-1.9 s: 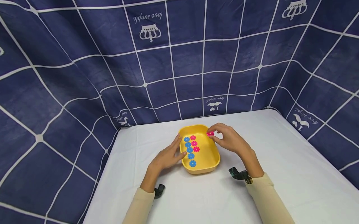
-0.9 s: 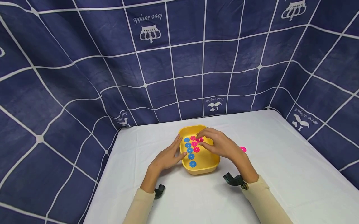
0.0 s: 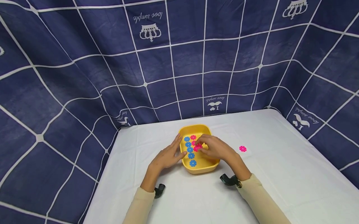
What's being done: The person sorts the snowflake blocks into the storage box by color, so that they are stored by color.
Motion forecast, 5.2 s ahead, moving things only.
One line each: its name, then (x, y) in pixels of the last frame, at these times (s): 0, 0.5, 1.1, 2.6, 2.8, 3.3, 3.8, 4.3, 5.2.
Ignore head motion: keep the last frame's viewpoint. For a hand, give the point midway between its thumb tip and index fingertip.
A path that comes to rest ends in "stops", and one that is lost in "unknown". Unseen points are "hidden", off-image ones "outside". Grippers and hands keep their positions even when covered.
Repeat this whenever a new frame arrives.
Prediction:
pink snowflake block: (198, 147) (198, 151) (198, 154) stops
right hand: (196, 150) (194, 157) (194, 159) (193, 155) (195, 151) (200, 143) (201, 142) (213, 135) (232, 128)

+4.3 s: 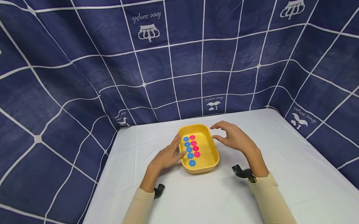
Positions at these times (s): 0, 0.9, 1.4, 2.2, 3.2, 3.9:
right hand: (211, 135) (231, 128) (237, 127) (237, 131) (238, 143) (239, 149)

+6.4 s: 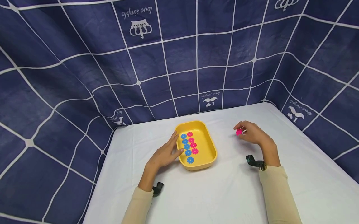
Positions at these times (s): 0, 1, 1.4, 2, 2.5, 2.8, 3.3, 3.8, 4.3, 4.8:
pink snowflake block: (239, 132) (234, 122) (230, 123) (217, 128) (208, 132) (203, 135) (197, 140) (196, 147) (195, 154) (196, 157)
right hand: (236, 134) (233, 123) (228, 124) (215, 130) (206, 135) (201, 138) (195, 144) (195, 150) (193, 158) (193, 161)

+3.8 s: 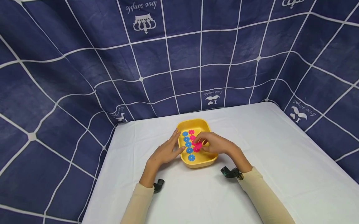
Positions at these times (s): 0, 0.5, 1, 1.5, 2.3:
pink snowflake block: (198, 146) (197, 152) (198, 155) stops
right hand: (196, 149) (195, 156) (195, 159) stops

